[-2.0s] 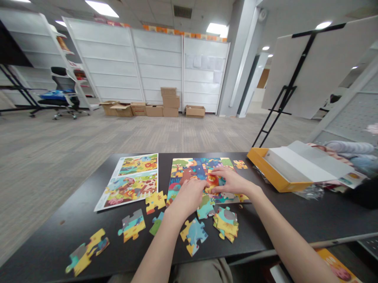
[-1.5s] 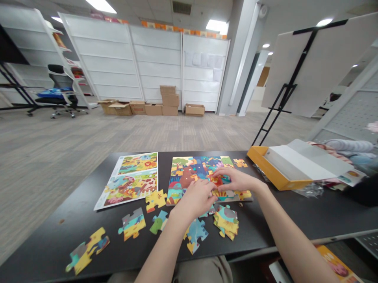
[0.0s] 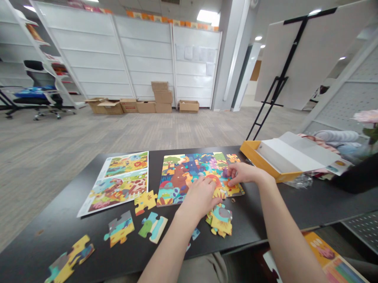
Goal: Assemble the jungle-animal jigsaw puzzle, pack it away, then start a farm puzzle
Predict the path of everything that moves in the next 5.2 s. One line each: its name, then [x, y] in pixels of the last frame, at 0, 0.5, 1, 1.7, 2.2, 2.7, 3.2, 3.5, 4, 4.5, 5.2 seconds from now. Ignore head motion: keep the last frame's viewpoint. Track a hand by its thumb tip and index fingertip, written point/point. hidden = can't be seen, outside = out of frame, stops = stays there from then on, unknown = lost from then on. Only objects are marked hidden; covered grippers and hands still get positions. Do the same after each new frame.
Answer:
left hand: [221, 201]/[215, 190] [222, 199]/[215, 190] [222, 200]/[217, 191] [221, 200]/[216, 189] [221, 200]/[218, 192] [222, 201]/[219, 191] [222, 200]/[222, 193] [221, 200]/[222, 195] [222, 198]/[223, 195] [219, 199]/[222, 193] [223, 198]/[225, 191]
right hand: [229, 187]/[230, 178] [227, 189]/[227, 180] [227, 189]/[227, 181] [235, 200]/[225, 185] [232, 200]/[223, 184] [229, 196]/[223, 189] [229, 195]/[225, 196] [231, 194]/[225, 191] [231, 195]/[224, 190] [236, 172]/[235, 177] [232, 169]/[237, 176]

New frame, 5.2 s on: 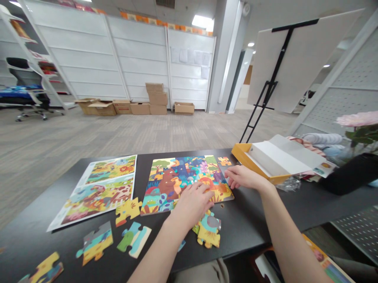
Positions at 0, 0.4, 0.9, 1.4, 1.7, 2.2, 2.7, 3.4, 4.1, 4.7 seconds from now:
yellow, teal and gray puzzle piece: [210, 227] [210, 227] [210, 227] [210, 227] [212, 228] [171, 185] [122, 187] stops
green and turquoise puzzle piece: hidden hidden hidden hidden hidden [183, 210] [183, 210] [183, 210] [185, 210] [167, 191]
left hand: [212, 204]/[215, 196] [212, 204]/[214, 196] [212, 204]/[213, 196] [214, 229]/[214, 208] [207, 251]/[216, 220] [170, 193]/[171, 176] [121, 194]/[122, 181] [118, 197]/[122, 186] [180, 223]/[185, 203] [159, 201]/[169, 180]
right hand: [223, 173]/[227, 180] [228, 166]/[230, 173] [236, 156]/[231, 157] [222, 154]/[220, 155] [224, 155]/[223, 157] [224, 157]/[223, 158] stops

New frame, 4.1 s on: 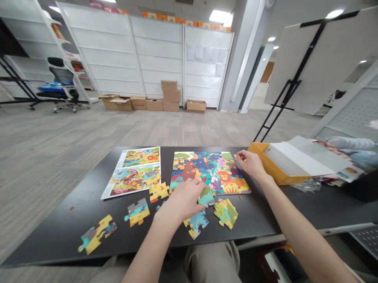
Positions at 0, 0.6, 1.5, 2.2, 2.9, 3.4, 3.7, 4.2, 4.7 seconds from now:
green and turquoise puzzle piece: [206, 196] [192, 178] [177, 190] stops
yellow puzzle piece with green and teal bands: [226, 212] [226, 212] [226, 212] [226, 212] [232, 211] [191, 170] [196, 173] [194, 176] [194, 176]
left hand: [203, 206]/[206, 190] [187, 185]/[194, 169] [171, 201]/[174, 185] [227, 216]/[222, 207] [228, 215]/[226, 205] [188, 176]/[188, 174] [198, 177]/[197, 175] [231, 232]/[232, 205] [233, 220]/[233, 199]

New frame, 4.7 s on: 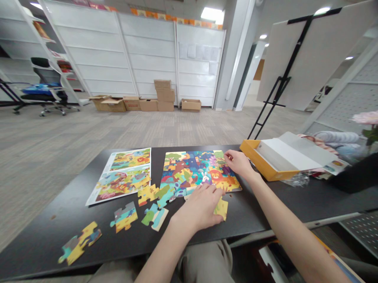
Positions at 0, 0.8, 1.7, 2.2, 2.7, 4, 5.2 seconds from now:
yellow puzzle piece with green tree: [221, 208] [175, 182] [185, 175] [201, 159] [201, 160] [199, 161] hidden
green, blue and cream edge puzzle piece: [155, 216] [155, 216] [155, 216] [155, 216] [155, 216] [143, 204] [182, 170]
left hand: [222, 219]/[223, 198] [174, 173]/[174, 170] [183, 170]/[178, 171] [138, 181]/[142, 176] [135, 197]/[138, 189] [137, 214]/[138, 200] [178, 176]/[180, 165]
right hand: [226, 156]/[224, 158] [226, 156]/[224, 158] [186, 171]/[183, 167] [205, 156]/[204, 155] [204, 157]/[203, 155] [202, 156]/[201, 155] [185, 164]/[187, 165]

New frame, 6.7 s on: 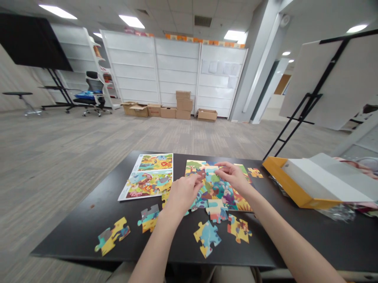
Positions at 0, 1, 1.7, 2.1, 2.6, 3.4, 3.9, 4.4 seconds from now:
green, blue and cream edge puzzle piece: [211, 175] [211, 183] [212, 180] [213, 178] [218, 167] [214, 162] [214, 162] [217, 160]
left hand: [201, 184]/[202, 180] [203, 192]/[204, 185] [198, 188]/[199, 183] [189, 187]/[191, 184] [195, 190]/[194, 185] [196, 191]/[195, 185] [192, 191]/[191, 186] [191, 192]/[191, 187]
right hand: [215, 171]/[214, 168] [213, 177]/[214, 177] [214, 175]/[215, 175] [216, 173]/[216, 174] [219, 163]/[221, 162] [215, 162]/[216, 157] [213, 164]/[214, 159] [217, 160]/[220, 156]

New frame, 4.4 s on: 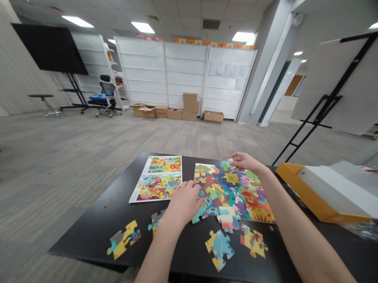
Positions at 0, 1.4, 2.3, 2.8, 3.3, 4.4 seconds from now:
green, blue and cream edge puzzle piece: [227, 164] [216, 177] [220, 181] [231, 179] [236, 169] [243, 172]
left hand: [202, 197]/[201, 192] [217, 183]/[214, 177] [224, 188]/[221, 177] [232, 183]/[232, 175] [239, 171]/[237, 168] [244, 178]/[242, 171]
right hand: [227, 165]/[230, 160] [218, 182]/[214, 174] [251, 163]/[250, 166] [256, 170]/[252, 170] [252, 176]/[248, 175] [252, 176]/[248, 175]

